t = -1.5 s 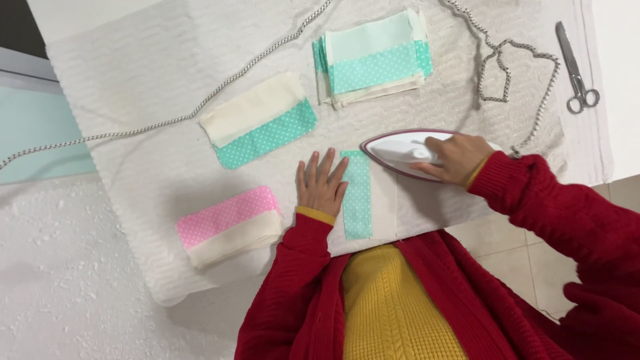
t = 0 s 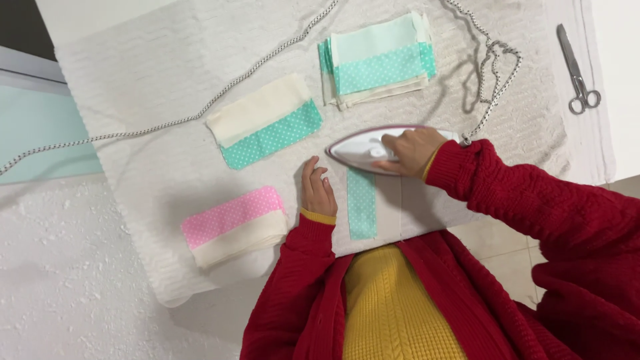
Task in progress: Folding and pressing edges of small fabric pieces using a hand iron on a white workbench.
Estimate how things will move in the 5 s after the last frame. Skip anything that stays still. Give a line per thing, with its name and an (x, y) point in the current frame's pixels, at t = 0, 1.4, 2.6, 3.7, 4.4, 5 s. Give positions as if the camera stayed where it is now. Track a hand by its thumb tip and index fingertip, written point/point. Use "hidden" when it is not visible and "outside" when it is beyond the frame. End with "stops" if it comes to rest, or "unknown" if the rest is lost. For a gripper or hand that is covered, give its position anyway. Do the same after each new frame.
white and maroon corded iron: (394, 150) (492, 144) stops
left hand: (324, 181)/(323, 169) (360, 157)/(358, 155) (361, 213)/(361, 214) (364, 235)/(361, 223) (352, 162)/(347, 150) (343, 164)/(344, 158)
right hand: (374, 165)/(394, 149) (416, 169)/(427, 139) (379, 158)/(371, 121) (396, 225)/(401, 182) (358, 160)/(356, 145) (364, 158)/(361, 153)

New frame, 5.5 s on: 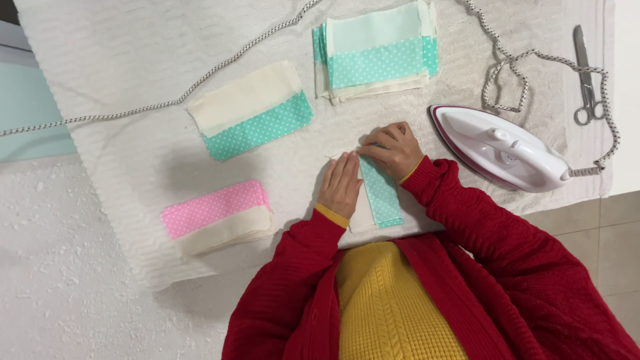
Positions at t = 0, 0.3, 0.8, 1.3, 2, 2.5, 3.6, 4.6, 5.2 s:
white and maroon corded iron: (500, 149) (500, 149) (500, 149) (498, 148) (447, 158) (424, 151) (379, 143) (393, 142) (449, 144)
left hand: (361, 179)/(356, 158) (358, 177)/(361, 158) (375, 177)/(370, 149) (376, 175)/(371, 148) (369, 176)/(365, 151) (353, 181)/(351, 162) (298, 180)/(292, 167) (314, 181)/(310, 159) (336, 185)/(336, 160)
right hand: (370, 154)/(362, 149) (380, 155)/(371, 148) (390, 153)/(382, 145) (486, 135)/(500, 118) (430, 172)/(447, 149) (408, 170)/(420, 145) (358, 165)/(384, 146) (375, 155)/(390, 134) (433, 151)/(456, 139)

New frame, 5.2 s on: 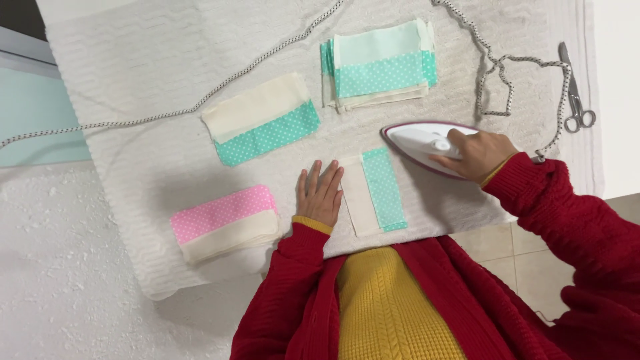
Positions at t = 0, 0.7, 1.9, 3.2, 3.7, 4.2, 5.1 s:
white and maroon corded iron: (450, 151) (395, 150) (386, 148) (479, 156) stops
cream and teal dotted fabric piece: (372, 192) (372, 192) (372, 192) (375, 190) (366, 83) (378, 53) (378, 53)
cream and teal dotted fabric piece: (260, 119) (260, 119) (260, 119) (260, 119) (260, 119) (260, 119) (259, 101)
left hand: (340, 192)/(341, 167) (325, 187)/(323, 177) (323, 187)/(322, 179) (366, 158)/(364, 153) (327, 68)/(308, 43) (296, 103)/(289, 95) (279, 96)/(277, 95)
right hand: (435, 158)/(457, 146) (375, 170)/(393, 149) (366, 164)/(386, 147) (424, 173)/(447, 130) (405, 94)/(403, 41) (424, 43)/outside (404, 161)/(397, 140)

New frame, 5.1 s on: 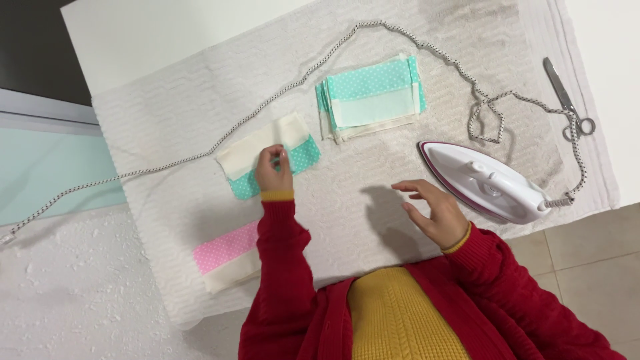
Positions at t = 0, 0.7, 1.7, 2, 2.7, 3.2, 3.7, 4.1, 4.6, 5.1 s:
cream and teal dotted fabric piece: (268, 155) (381, 228) (379, 239) (376, 231) (376, 229) (376, 228) (378, 230) (377, 229) (380, 234) (380, 236)
left hand: (285, 149)/(284, 149) (350, 182)/(351, 181) (357, 205)/(339, 181) (350, 196)/(336, 173) (352, 194)/(350, 179) (353, 195)/(352, 180) (356, 196)/(354, 188) (354, 196)/(353, 193) (348, 209)/(354, 200) (368, 224)/(365, 205)
right hand: (405, 203)/(396, 184) (390, 233)/(387, 205) (383, 198)/(389, 180) (366, 211)/(359, 207) (430, 264)/(427, 258) (366, 204)/(365, 202) (397, 213)/(392, 206) (367, 193)/(369, 187) (371, 199)/(370, 195) (377, 201)/(369, 196)

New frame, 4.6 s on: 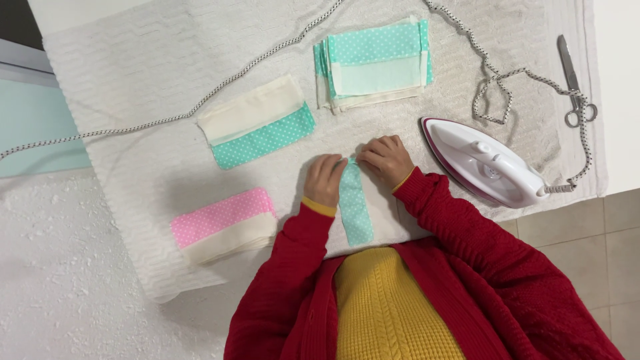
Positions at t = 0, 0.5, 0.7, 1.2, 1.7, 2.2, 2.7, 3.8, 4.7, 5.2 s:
left hand: (337, 172)/(344, 163) (356, 189)/(356, 169) (357, 189)/(356, 169) (352, 187)/(362, 166) (377, 186)/(372, 158) (368, 180)/(364, 153) (345, 162)/(345, 157) (355, 184)/(360, 165) (366, 188)/(356, 161) (376, 185)/(369, 154)
right hand: (362, 163)/(361, 158) (368, 166)/(360, 159) (371, 168)/(361, 160) (388, 165)/(381, 157) (390, 167)/(383, 156) (386, 158)/(384, 153) (358, 159)/(358, 151) (362, 163)/(361, 157) (392, 164)/(381, 155) (399, 164)/(388, 153)

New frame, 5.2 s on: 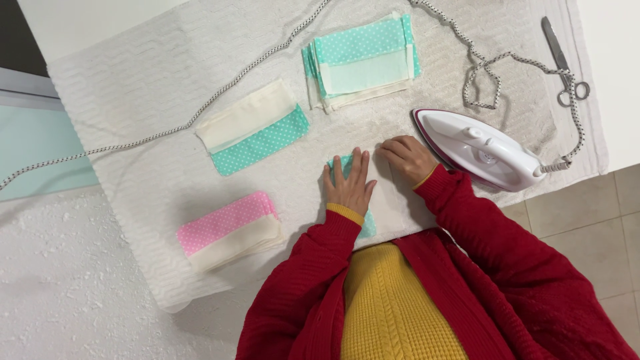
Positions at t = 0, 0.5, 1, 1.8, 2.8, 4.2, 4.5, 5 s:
white and maroon corded iron: (477, 149) (482, 147) (440, 149) (426, 141) (389, 146) (384, 141) (420, 143) (378, 145)
left hand: (374, 182)/(364, 152) (376, 181)/(366, 152) (374, 181)/(364, 152) (358, 187)/(343, 160) (342, 193)/(325, 174) (324, 194)/(317, 191) (338, 200)/(337, 185) (341, 201)/(333, 195)
right hand: (395, 159)/(382, 148) (466, 144)/(486, 128) (422, 159)/(441, 140) (409, 156)/(424, 134) (369, 163)/(386, 140) (364, 163)/(384, 143) (401, 156)/(417, 137) (358, 170)/(372, 143)

